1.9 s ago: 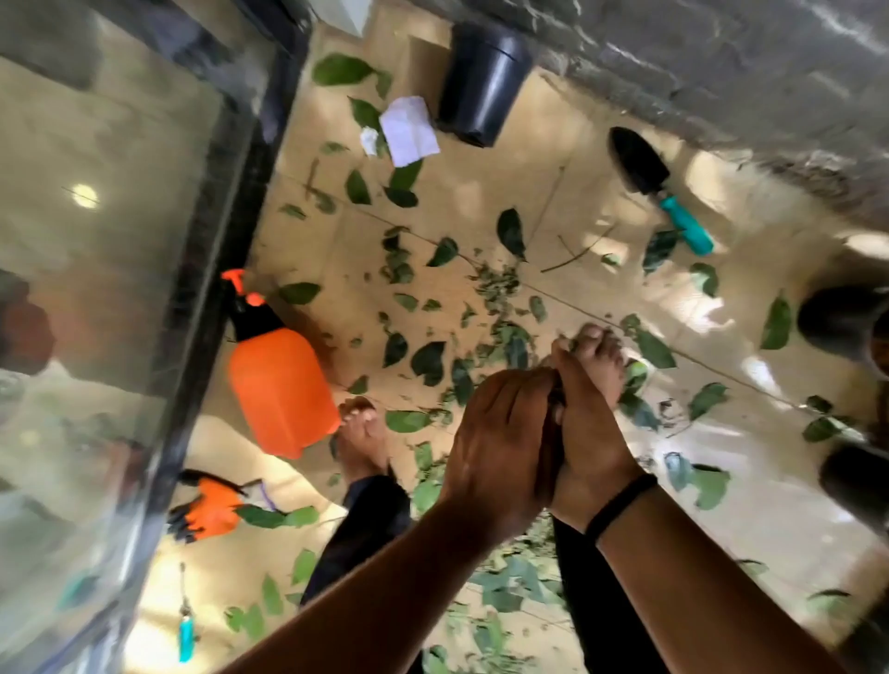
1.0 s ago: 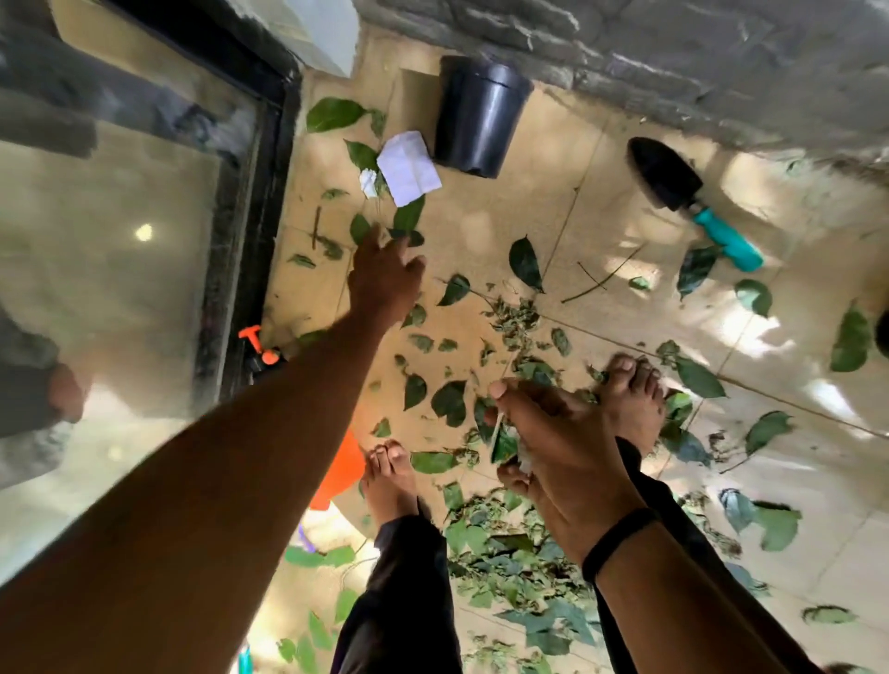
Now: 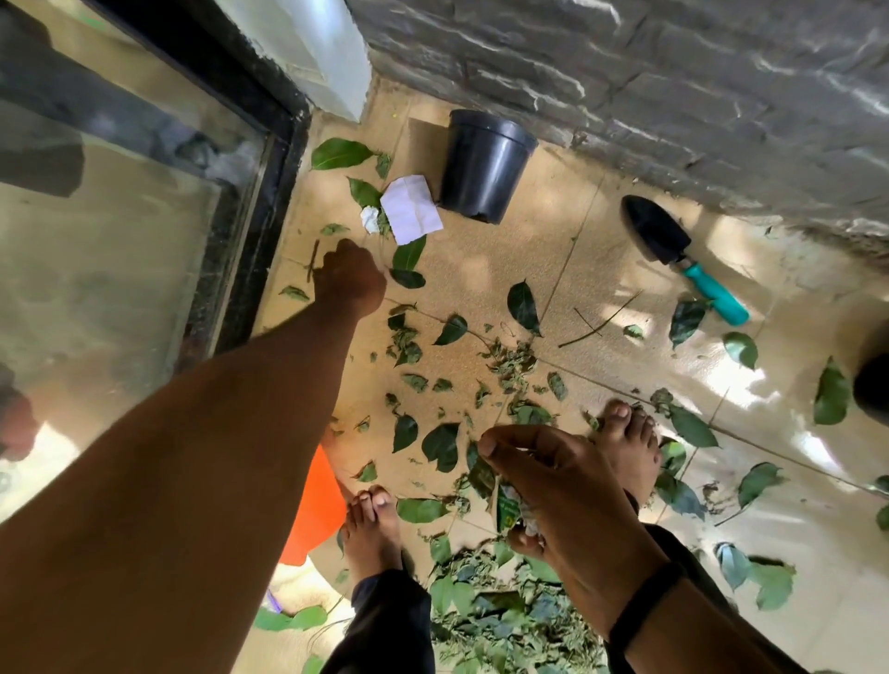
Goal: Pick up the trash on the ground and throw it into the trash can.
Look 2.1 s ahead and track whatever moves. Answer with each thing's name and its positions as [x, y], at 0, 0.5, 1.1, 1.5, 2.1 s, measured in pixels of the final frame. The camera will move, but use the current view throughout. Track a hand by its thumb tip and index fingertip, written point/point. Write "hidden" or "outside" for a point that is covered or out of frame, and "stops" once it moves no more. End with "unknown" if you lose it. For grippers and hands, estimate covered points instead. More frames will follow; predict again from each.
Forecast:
white paper sheet: [411, 208] [411, 208] [418, 188] [439, 248] hidden
bunch of wrappers and scraps: [514, 509] [497, 503] [524, 498] [533, 481] hidden
left hand: [369, 268]/[354, 254] [362, 249]/[354, 236] [425, 222]/[419, 200] [426, 248]/[432, 259] unknown
right hand: [476, 438]/[473, 448] [461, 437]/[461, 445] [481, 422]/[483, 429] [510, 419]/[512, 420] unknown

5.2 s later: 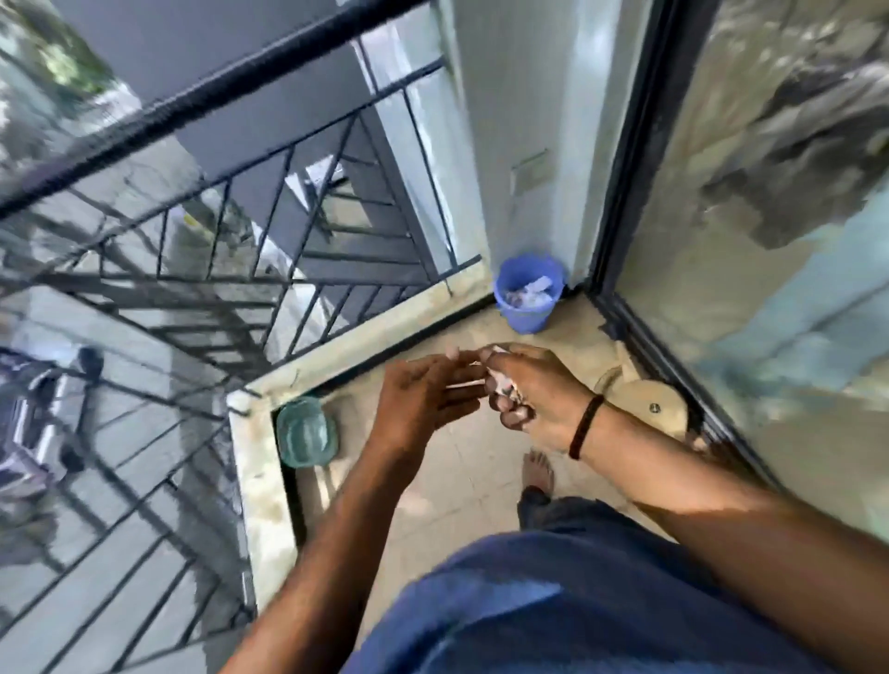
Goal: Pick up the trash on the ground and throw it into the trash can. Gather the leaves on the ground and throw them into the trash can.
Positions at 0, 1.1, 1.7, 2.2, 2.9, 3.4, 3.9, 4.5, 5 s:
white paper sheet: [503, 381] [575, 247] [530, 312] [536, 302] [536, 302] hidden hidden hidden hidden
left hand: [457, 353]/[481, 363] [572, 158]/[574, 180] [517, 252]/[516, 268] [528, 270]/[522, 280] [552, 448]/[559, 445] [582, 519]/[624, 507] [603, 542]/[663, 585] [644, 547]/[716, 545] [644, 544]/[718, 546]
right hand: [484, 358]/[474, 363] [597, 183]/[591, 182] [545, 269]/[541, 267] [565, 299]/[548, 301] [554, 468]/[546, 459] [571, 536]/[575, 558] [619, 572]/[612, 606] [618, 570]/[608, 606] [695, 591]/[726, 605]

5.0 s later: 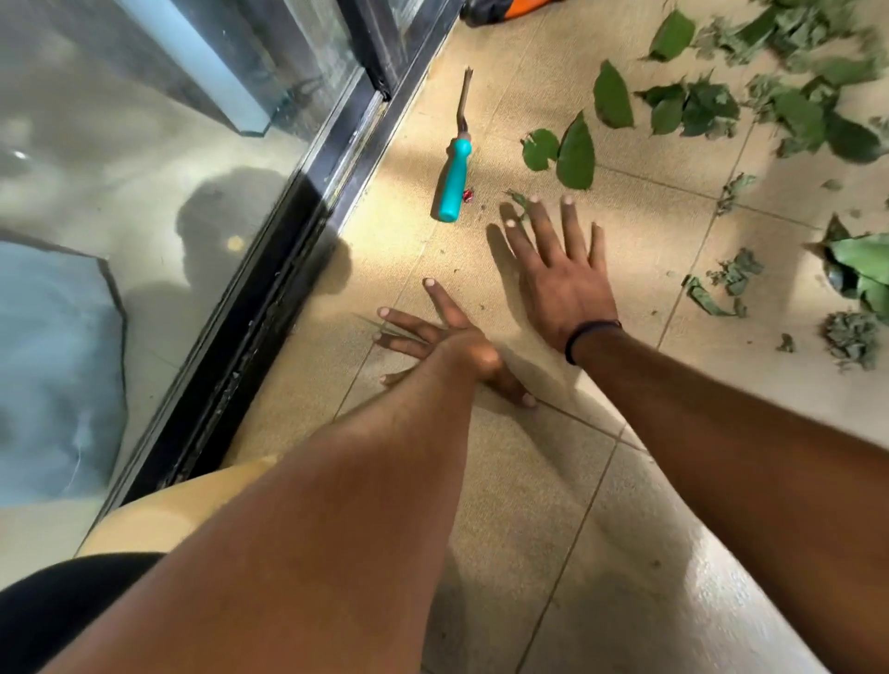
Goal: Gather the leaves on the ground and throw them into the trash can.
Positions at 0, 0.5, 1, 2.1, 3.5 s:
pile of green leaves: [799, 118] [799, 118] [819, 101] outside outside
small red scrap: [468, 196] [614, 185] [802, 171] [855, 170] [855, 170]
left hand: [527, 400]/[423, 281] [541, 391]/[415, 286] [541, 391]/[417, 282] [540, 397]/[425, 284] [843, 468]/[736, 305]
right hand: [537, 274]/[520, 219] [483, 229]/[466, 186] [682, 186]/[698, 143] [727, 255]/[740, 233] outside

